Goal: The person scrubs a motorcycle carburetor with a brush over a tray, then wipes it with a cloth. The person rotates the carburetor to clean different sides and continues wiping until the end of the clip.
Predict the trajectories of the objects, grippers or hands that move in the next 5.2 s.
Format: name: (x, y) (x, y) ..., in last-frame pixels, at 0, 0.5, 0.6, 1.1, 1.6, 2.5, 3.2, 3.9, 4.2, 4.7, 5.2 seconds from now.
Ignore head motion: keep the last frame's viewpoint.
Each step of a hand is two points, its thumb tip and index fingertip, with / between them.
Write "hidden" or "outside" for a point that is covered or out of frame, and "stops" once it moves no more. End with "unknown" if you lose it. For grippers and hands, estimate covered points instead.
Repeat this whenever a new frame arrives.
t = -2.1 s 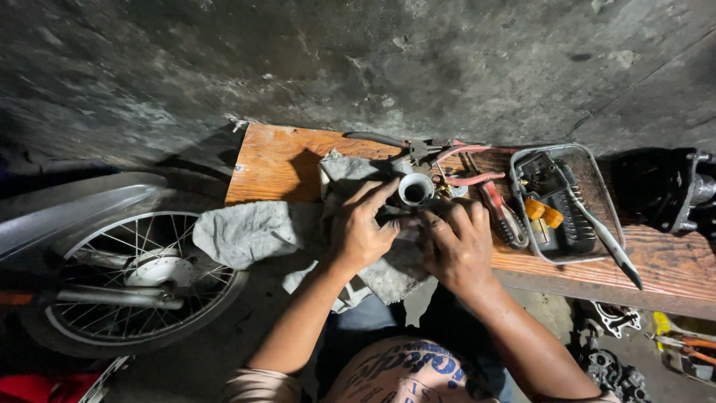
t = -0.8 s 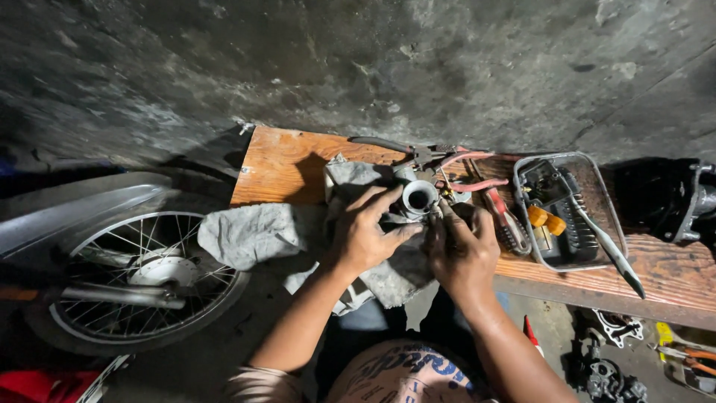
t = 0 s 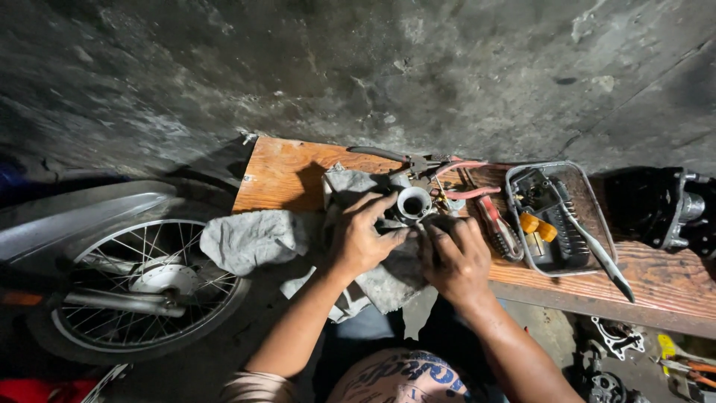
silver metal carburetor: (409, 209) (411, 210) (414, 211) (420, 210) (419, 214) (409, 240) (405, 240) (409, 241) stops
stained grey cloth: (358, 246) (360, 250) (363, 252) (369, 257) (370, 259) (375, 255) stops
left hand: (408, 228)/(399, 193) (408, 238)/(398, 190) (419, 238)/(404, 185) (431, 219)/(415, 189) (408, 227)/(400, 189) (385, 255)/(392, 223) (384, 253)/(394, 221) (385, 258)/(393, 224) stops
right hand: (424, 233)/(425, 228) (450, 242)/(445, 234) (459, 246)/(454, 238) (450, 260)/(451, 253) (486, 229)/(492, 218) (478, 241)/(479, 239) (425, 262)/(428, 245) (446, 230)/(450, 231) (451, 238)/(454, 239) (438, 236)/(446, 237) (436, 254)/(438, 239)

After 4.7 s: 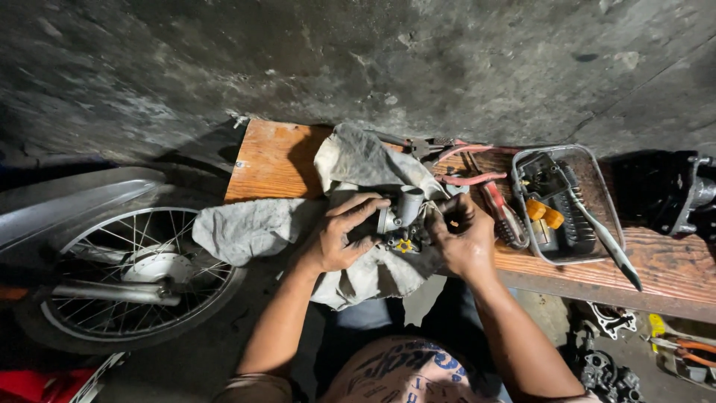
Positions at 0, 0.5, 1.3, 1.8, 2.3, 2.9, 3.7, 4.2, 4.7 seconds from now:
left hand: (379, 237)/(388, 203) (379, 237)/(386, 202) (380, 237)/(389, 202) (380, 234)/(388, 202) (380, 236)/(389, 203) (383, 237)/(391, 205) (384, 237)/(390, 204) (384, 240)/(384, 188) (376, 239)/(372, 212)
right hand: (432, 212)/(440, 213) (430, 230)/(432, 215) (438, 212)/(444, 209) (457, 214)/(461, 211) (426, 232)/(427, 221) (437, 215)/(443, 213) (436, 229)/(444, 217) (436, 215)/(442, 214) (437, 228)/(444, 214)

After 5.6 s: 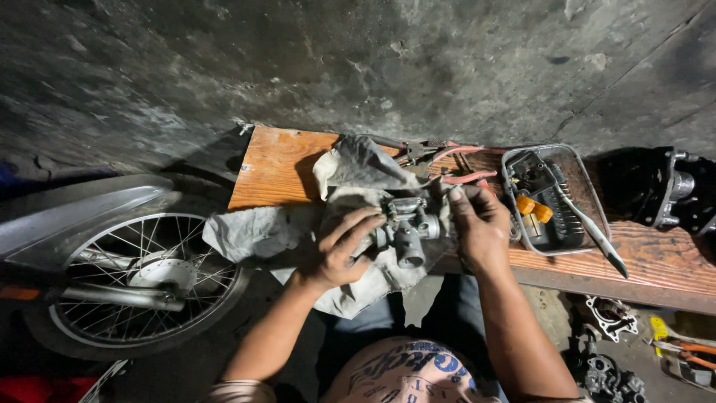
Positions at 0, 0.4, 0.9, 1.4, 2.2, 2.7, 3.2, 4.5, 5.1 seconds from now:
silver metal carburetor: (406, 229) (395, 232) (394, 226) (392, 227) (386, 226) (383, 227) (381, 229) (374, 227) (371, 227)
left hand: (374, 241)/(381, 221) (369, 229)/(385, 218) (375, 222)/(396, 200) (403, 260)/(384, 203) (380, 263)/(387, 199) (377, 262)/(383, 199) stops
right hand: (453, 191)/(449, 194) (414, 223)/(415, 204) (414, 214)/(421, 220) (420, 209)/(425, 224) (413, 239)/(408, 218) (415, 254)/(431, 260) (406, 232)/(409, 229) (414, 247)/(420, 243) (394, 238)/(382, 226)

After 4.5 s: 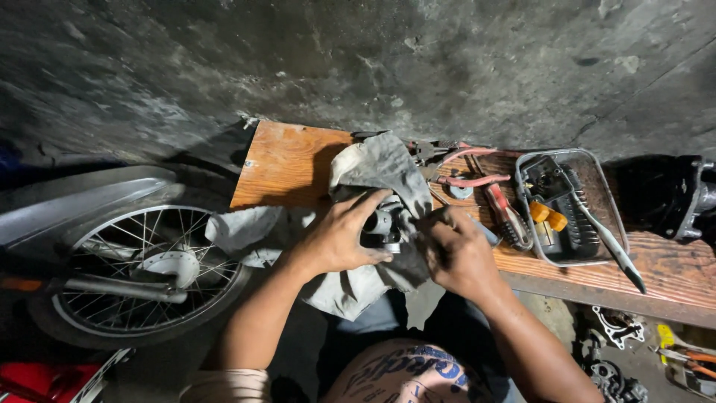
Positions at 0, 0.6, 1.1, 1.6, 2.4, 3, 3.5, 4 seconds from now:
right hand: (424, 246)/(431, 242) (405, 236)/(393, 224) (431, 248)/(430, 240) (414, 238)/(403, 221) (408, 248)/(408, 228) (445, 230)/(436, 214) (412, 257)/(401, 224) (434, 252)/(434, 247)

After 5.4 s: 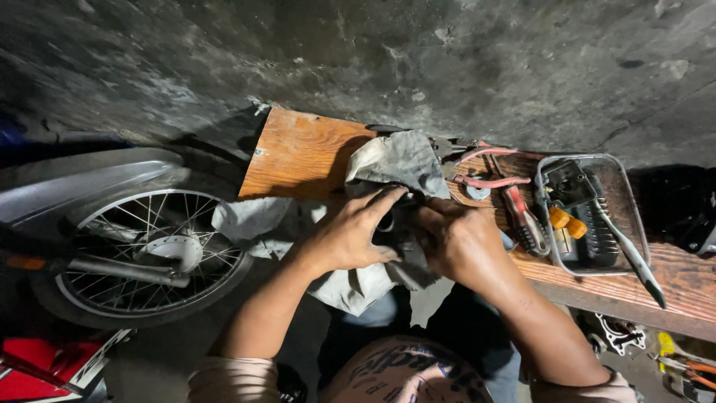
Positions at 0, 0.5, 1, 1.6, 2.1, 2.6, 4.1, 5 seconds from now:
right hand: (421, 240)/(420, 228) (430, 244)/(435, 230) (419, 235)/(428, 236) (433, 243)/(439, 240) (430, 245)/(429, 241) (442, 250)/(447, 249) (438, 246)/(427, 226) (425, 217)/(436, 209)

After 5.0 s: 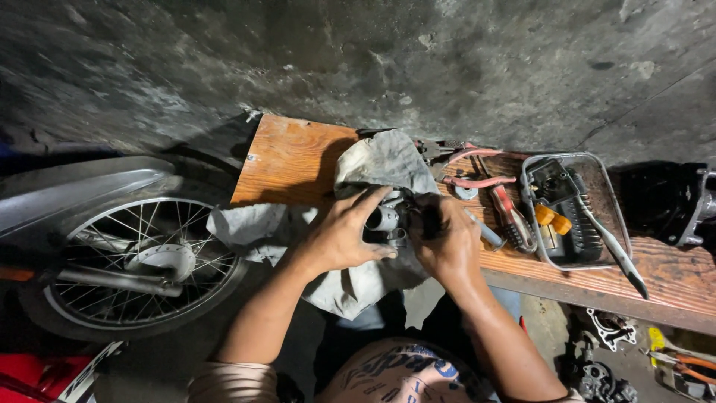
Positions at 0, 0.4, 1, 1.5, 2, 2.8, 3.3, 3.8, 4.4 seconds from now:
silver metal carburetor: (387, 221) (391, 222) (389, 219) (391, 222) (389, 222) (388, 216) (390, 218) (393, 215) (406, 216)
left hand: (385, 254)/(389, 188) (388, 259)/(394, 193) (387, 256)/(393, 189) (389, 261)/(394, 196) (388, 255)/(390, 189) (386, 251)/(388, 186) (386, 251)/(388, 185) (386, 249)/(392, 188) (410, 239)/(403, 188)
right hand: (413, 219)/(423, 210) (414, 227)/(413, 221) (421, 236)/(431, 241) (423, 230)/(427, 225) (421, 241)/(416, 231) (421, 225)/(426, 225) (445, 221)/(441, 215) (460, 207)/(461, 206) (469, 209)/(468, 208)

